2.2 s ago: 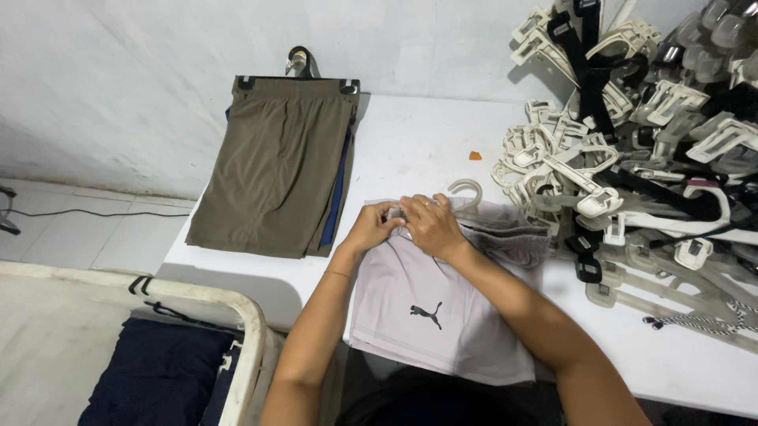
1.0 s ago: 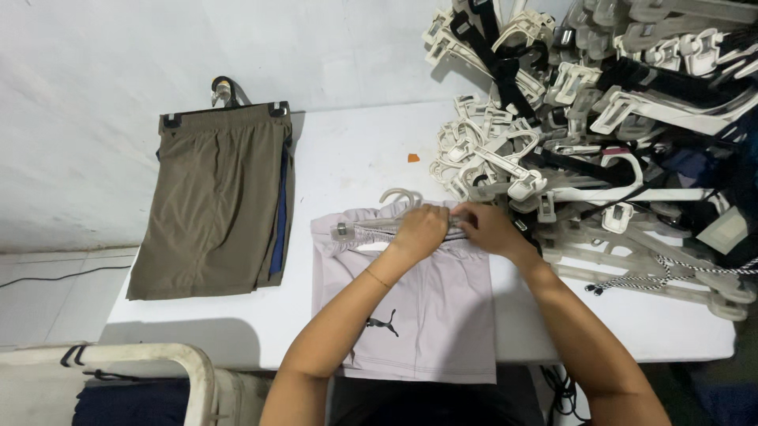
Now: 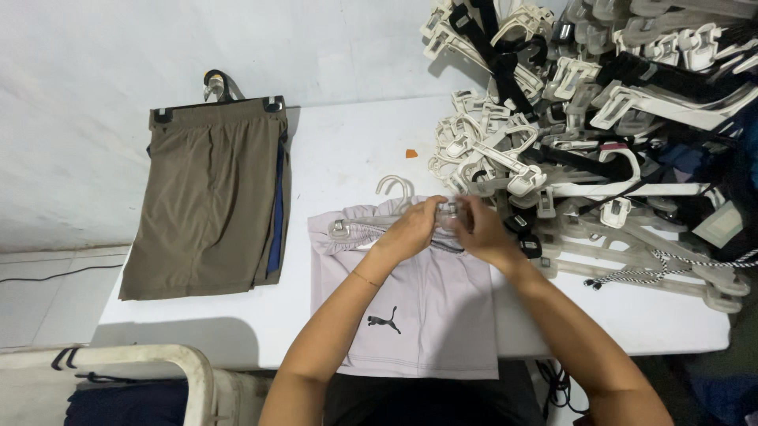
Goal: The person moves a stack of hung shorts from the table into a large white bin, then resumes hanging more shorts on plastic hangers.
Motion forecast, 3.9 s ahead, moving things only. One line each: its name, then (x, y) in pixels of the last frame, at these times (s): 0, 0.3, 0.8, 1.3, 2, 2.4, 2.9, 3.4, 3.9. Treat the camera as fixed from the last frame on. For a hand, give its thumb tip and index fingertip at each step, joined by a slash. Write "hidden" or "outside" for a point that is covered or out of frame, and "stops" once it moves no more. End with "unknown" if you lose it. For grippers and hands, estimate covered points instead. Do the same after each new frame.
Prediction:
left hand: (438, 226)/(443, 201) (437, 228)/(440, 206) (440, 235)/(440, 217) (432, 215)/(438, 220) (434, 215)/(440, 217) (439, 220)/(439, 217) (437, 215)/(433, 218) (443, 228)/(440, 200) (442, 231)/(436, 210)
right hand: (448, 223)/(456, 201) (451, 234)/(456, 207) (456, 221)/(456, 211) (466, 276)/(463, 218) (464, 215)/(467, 203) (467, 216)/(468, 204) (454, 218)/(465, 190) (450, 222)/(450, 194) (449, 234)/(447, 208)

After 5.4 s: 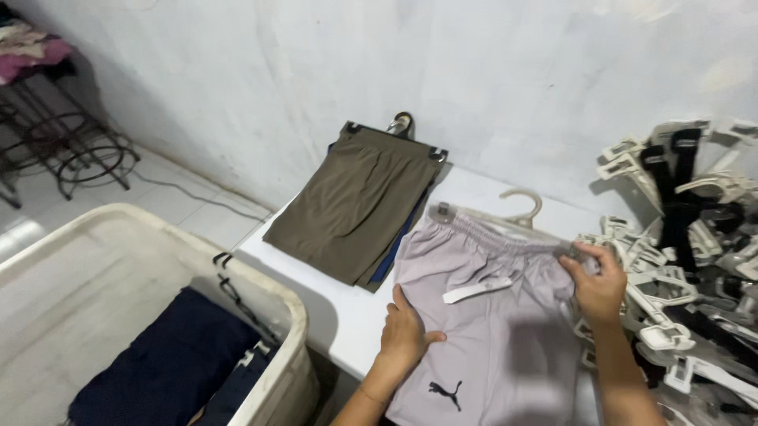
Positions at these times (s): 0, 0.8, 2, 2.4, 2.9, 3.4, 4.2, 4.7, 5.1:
lilac Puma shorts: (491, 331) (383, 240) (346, 212) (346, 204) (339, 204) stops
clear plastic clip hanger: (515, 227) (409, 151) (399, 137) (403, 132) (399, 140) stops
left hand: (445, 339)/(396, 287) (318, 229)/(308, 220) (283, 217)/(271, 217) (352, 210)/(341, 197) (435, 247)/(433, 213) (567, 385)/(575, 335) outside outside outside
right hand: (565, 257)/(575, 245) (441, 177)/(449, 166) (423, 152)/(431, 144) (421, 159)/(437, 143) (427, 269)/(437, 250) (554, 385)/(565, 362) outside outside outside

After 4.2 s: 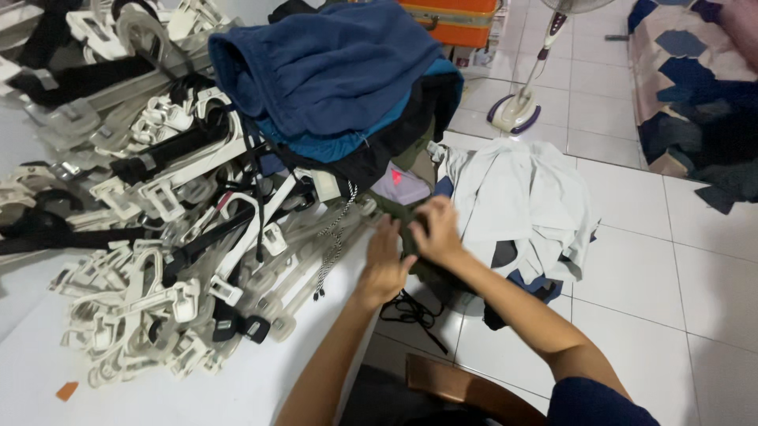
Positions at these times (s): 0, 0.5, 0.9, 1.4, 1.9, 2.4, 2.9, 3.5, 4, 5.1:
light grey Adidas shorts: (519, 207) (518, 209) (502, 215) (445, 232) (366, 311) outside outside outside outside outside
left hand: (416, 255)/(397, 221) (432, 260)/(424, 225) (436, 266)/(417, 217) (391, 249)/(383, 216) (308, 326)/(303, 294) outside/(184, 408) outside outside outside outside
right hand: (413, 223)/(419, 210) (494, 189)/(500, 194) (457, 198)/(456, 207) (393, 252)/(394, 232) (389, 260)/(389, 243) (312, 380)/(315, 327) outside outside outside outside/(89, 383)

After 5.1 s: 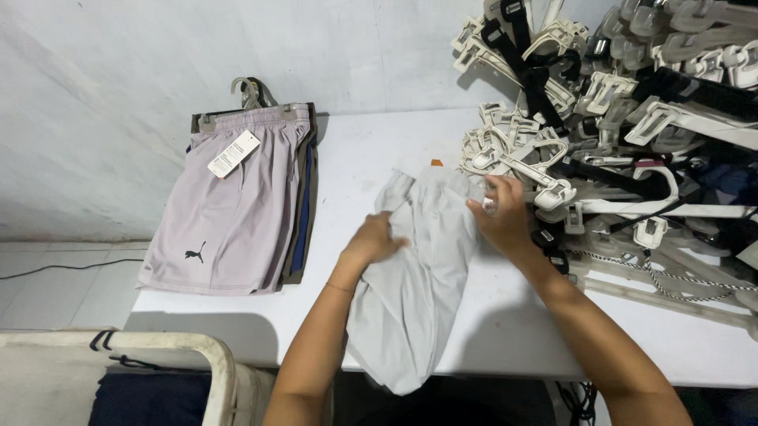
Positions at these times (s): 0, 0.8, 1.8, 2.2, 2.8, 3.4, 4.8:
light grey Adidas shorts: (417, 272) (434, 262) (410, 293) (412, 300) (414, 310) (418, 309) (420, 310)
left hand: (405, 243)/(389, 216) (419, 245)/(407, 202) (332, 260)/(350, 241) (378, 201)/(371, 202) (391, 257)/(396, 233) (401, 240)/(402, 232) (359, 220)/(359, 231)
right hand: (468, 200)/(489, 177) (478, 274)/(481, 258) (478, 262)/(476, 256) (442, 227)/(437, 213) (424, 280)/(424, 224) (446, 239)/(442, 227) (496, 213)/(488, 212)

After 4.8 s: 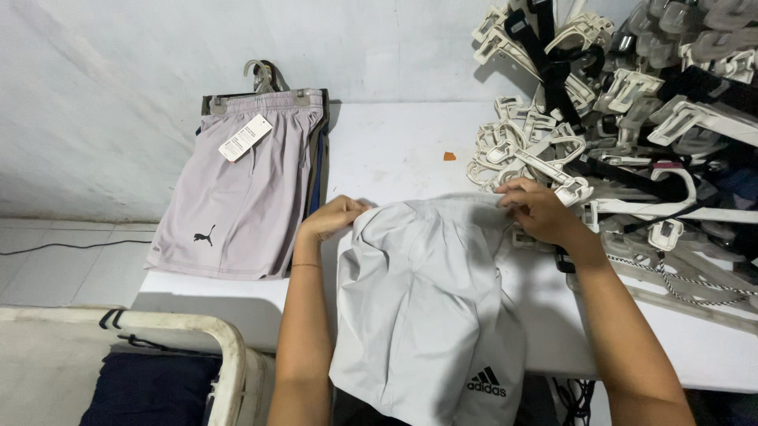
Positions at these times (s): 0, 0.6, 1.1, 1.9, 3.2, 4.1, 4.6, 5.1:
light grey Adidas shorts: (426, 302) (428, 294) (427, 273) (429, 255) (453, 239) (452, 242) (451, 247) (446, 241)
left hand: (368, 209)/(367, 220) (362, 194)/(352, 171) (356, 169)/(340, 168) (342, 180)/(338, 174) (416, 207)/(409, 194) (384, 199)/(376, 199) (369, 183)/(387, 195) (365, 212)/(350, 195)
right hand: (508, 208)/(500, 206) (508, 203)/(521, 178) (486, 177)/(503, 169) (448, 242)/(461, 213) (474, 221)/(496, 233) (499, 224)/(503, 232) (495, 220)/(501, 221) (504, 211)/(522, 205)

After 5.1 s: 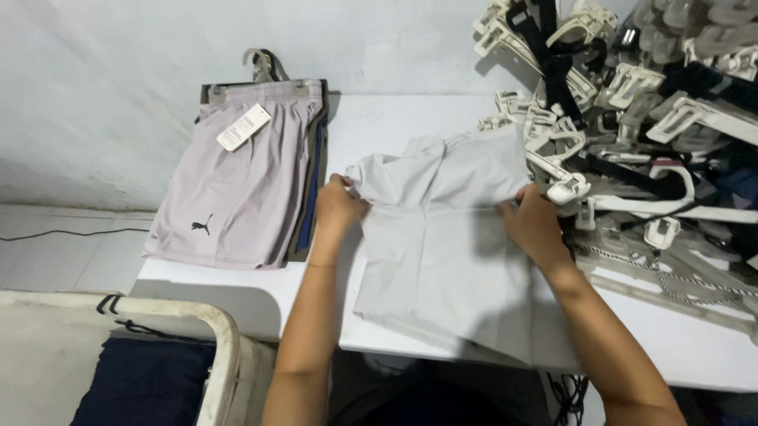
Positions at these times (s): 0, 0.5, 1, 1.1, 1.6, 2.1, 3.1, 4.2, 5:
light grey Adidas shorts: (444, 234) (441, 239) (434, 240) (433, 241) (434, 240) (433, 239) (433, 239) (445, 258) (439, 259)
left hand: (363, 203)/(349, 186) (396, 236)/(393, 203) (372, 156)/(354, 147) (371, 166)/(345, 154) (352, 157)/(338, 158) (353, 152)/(354, 146) (480, 272)/(485, 246) (466, 160)/(485, 134) (476, 166)/(469, 160)
right hand: (503, 205)/(521, 200) (450, 250)/(461, 224) (380, 330)/(378, 328) (381, 346)/(383, 333) (410, 264)/(415, 221) (370, 331)/(367, 324) (480, 197)/(487, 174) (498, 272)/(513, 251) (513, 285)/(502, 277)

